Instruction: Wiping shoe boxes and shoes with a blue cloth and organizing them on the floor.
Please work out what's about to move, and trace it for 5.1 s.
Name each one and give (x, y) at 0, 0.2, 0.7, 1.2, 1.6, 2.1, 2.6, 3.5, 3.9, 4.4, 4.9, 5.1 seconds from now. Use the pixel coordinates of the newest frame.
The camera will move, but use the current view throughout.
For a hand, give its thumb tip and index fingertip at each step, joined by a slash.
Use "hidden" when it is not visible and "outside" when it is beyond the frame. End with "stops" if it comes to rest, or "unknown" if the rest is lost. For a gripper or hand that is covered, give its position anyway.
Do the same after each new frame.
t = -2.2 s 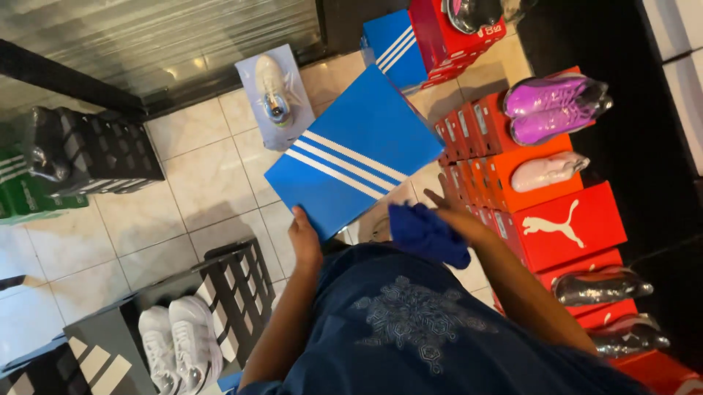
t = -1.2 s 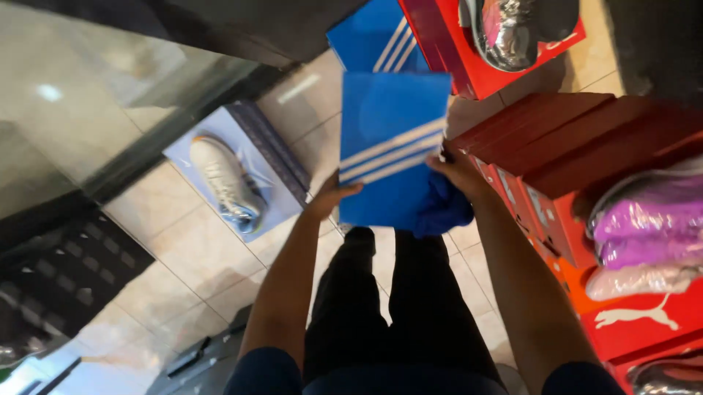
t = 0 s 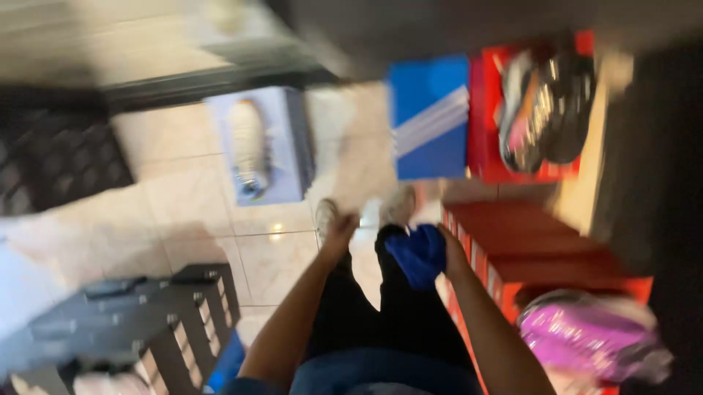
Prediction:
blue cloth: (417, 255) (430, 276) outside outside outside outside outside (186, 386) outside outside outside outside
blue Adidas shoe box: (227, 362) (227, 362) (227, 362) (227, 362) (227, 362) (227, 362) (227, 362) (212, 358) (196, 387) outside outside outside
left hand: (356, 220)/(354, 214) (321, 308)/(325, 298) outside outside outside outside outside (222, 390)/(237, 372) outside outside outside outside
right hand: (432, 222)/(431, 225) (433, 240)/(420, 242) outside outside outside outside outside (175, 391)/(174, 377) outside/(156, 394) outside outside outside

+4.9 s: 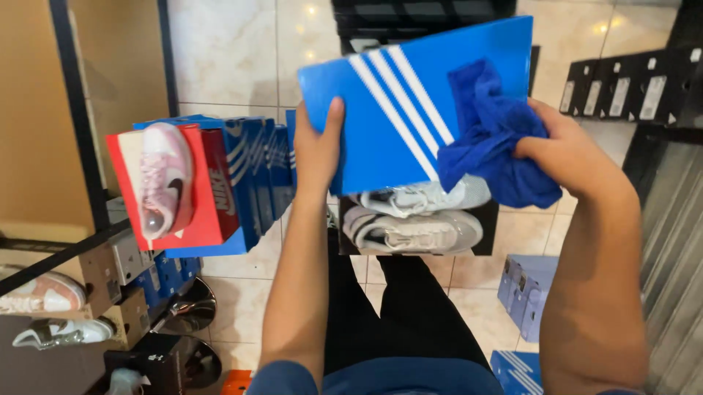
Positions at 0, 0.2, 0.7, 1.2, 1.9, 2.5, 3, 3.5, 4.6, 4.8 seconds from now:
blue cloth: (494, 140) (519, 135) (415, 90) (421, 41) (385, 49) (380, 70) (399, 59) (434, 45) (608, 160) (465, 165)
blue Adidas shoe box: (415, 108) (441, 95) (438, 98) (432, 98) (439, 95) (436, 102) (437, 96) (443, 91) (457, 93) (456, 96)
left hand: (334, 104)/(321, 98) (376, 75)/(350, 70) (346, 73)/(343, 66) (345, 80)/(338, 69) (344, 75)/(340, 63) (342, 76)/(342, 69) (345, 79)/(323, 67) (351, 73)/(343, 62) (394, 85)/(367, 55) (396, 86)/(369, 55)
right hand: (519, 151)/(505, 105) (543, 152)/(534, 110) (404, 117)/(400, 68) (414, 47)/(426, 21) (391, 53)/(395, 38) (379, 106)/(376, 43) (381, 94)/(387, 31) (398, 74)/(407, 10) (545, 148)/(537, 138) (470, 148)/(465, 139)

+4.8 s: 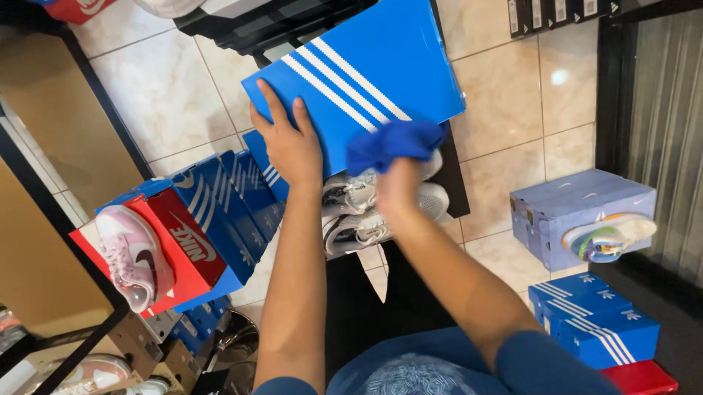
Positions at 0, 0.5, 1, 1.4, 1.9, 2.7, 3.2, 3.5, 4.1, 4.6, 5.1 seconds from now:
blue cloth: (395, 146) (426, 109) (361, 217) (252, 182) (251, 108) (233, 181) (416, 270) (426, 169) (353, 218) (358, 218) (388, 243)
blue Adidas shoe box: (354, 88) (348, 82) (346, 81) (346, 81) (356, 76) (339, 120) (359, 165) (370, 154) (371, 159) (371, 153) (378, 158)
left hand: (296, 99)/(257, 80) (295, 88)/(256, 70) (314, 204)/(290, 151) (270, 189)/(240, 177) (243, 107)/(265, 97) (234, 223)/(232, 183) (387, 275)/(416, 257) (317, 240)/(326, 222) (307, 242)/(332, 227) (310, 242)/(337, 229) (311, 246)/(331, 232)
right hand: (392, 129)/(387, 121) (440, 101)/(425, 96) (375, 201)/(364, 201) (359, 104)/(375, 68) (358, 29)/outside (562, 127)/(570, 78) (420, 283)/(428, 221) (404, 199)/(396, 166) (362, 252)/(333, 233) (370, 255)/(345, 239) (401, 256)/(379, 240)

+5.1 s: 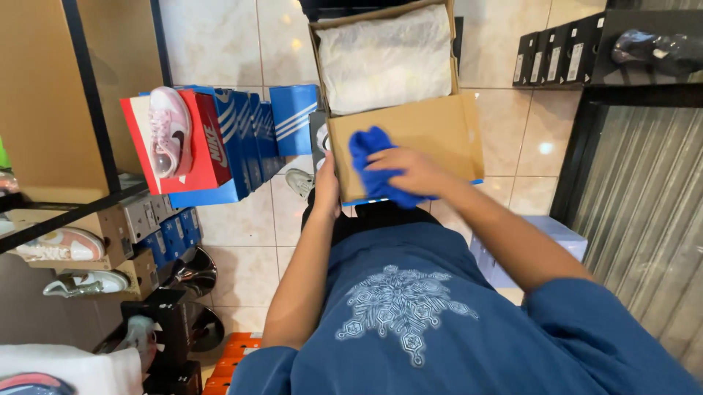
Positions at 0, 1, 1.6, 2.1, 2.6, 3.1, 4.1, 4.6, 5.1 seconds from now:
blue cloth: (381, 167) (441, 114) (454, 320) outside outside outside (483, 372) (514, 391) (492, 376)
blue Adidas shoe box: (395, 97) (380, 54) (459, 253) (451, 361) outside outside (506, 360) (522, 365) (524, 353)
left hand: (329, 145)/(341, 151) (336, 59)/(322, 64) (383, 294)/(374, 212) (442, 358)/(459, 324) outside outside (535, 382)/(535, 366) (554, 384)/(547, 361) (515, 350)/(514, 336)
right hand: (388, 178)/(375, 164) (448, 78)/(450, 78) (500, 318)/(490, 309) outside outside outside (497, 384)/(484, 373) outside/(514, 390) (498, 383)/(490, 376)

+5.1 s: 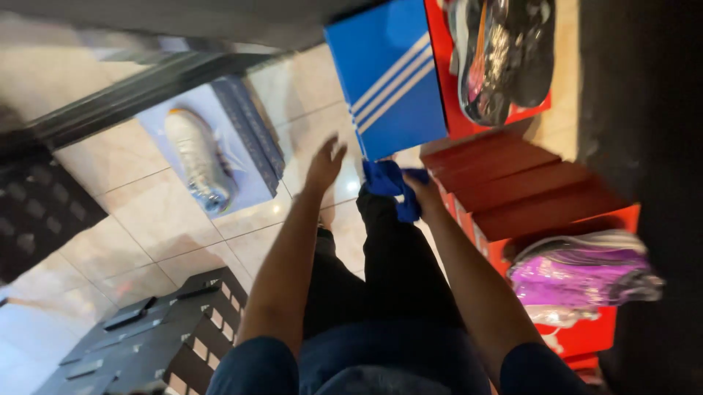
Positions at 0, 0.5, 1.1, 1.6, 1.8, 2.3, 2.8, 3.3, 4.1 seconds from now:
blue cloth: (393, 187) (318, 352) outside outside outside (275, 376) (294, 348) (285, 381) outside
blue Adidas shoe box: (233, 388) (233, 388) (233, 388) (233, 388) (233, 388) (233, 388) (268, 356) outside outside
left hand: (343, 151)/(333, 140) (295, 369)/(294, 327) outside outside outside (303, 381)/(300, 375) (300, 334)/(315, 332) (312, 345)/(324, 338) outside
right hand: (402, 176)/(405, 174) (316, 361)/(302, 325) outside outside outside (275, 378)/(257, 374) (292, 348)/(287, 348) (277, 342)/(265, 331) outside

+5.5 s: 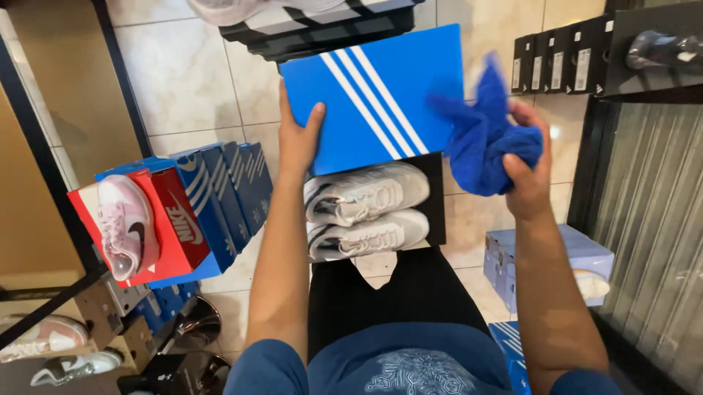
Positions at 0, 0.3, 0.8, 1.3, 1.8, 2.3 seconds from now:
blue cloth: (489, 140) (369, 70) (422, 47) (368, 52) (314, 58) (392, 49)
blue Adidas shoe box: (373, 101) (382, 106) (376, 111) (371, 119) (369, 112) (376, 112)
left hand: (322, 100)/(279, 76) (295, 104)/(288, 82) (307, 105)/(285, 82) (303, 108)/(287, 87) (301, 106)/(283, 88) (292, 105)/(284, 86)
right hand: (498, 154)/(513, 101) (357, 129)/(360, 67) (404, 64)/(416, 35) (360, 30)/(371, 34) (317, 40)/(336, 54) (358, 80)/(366, 38)

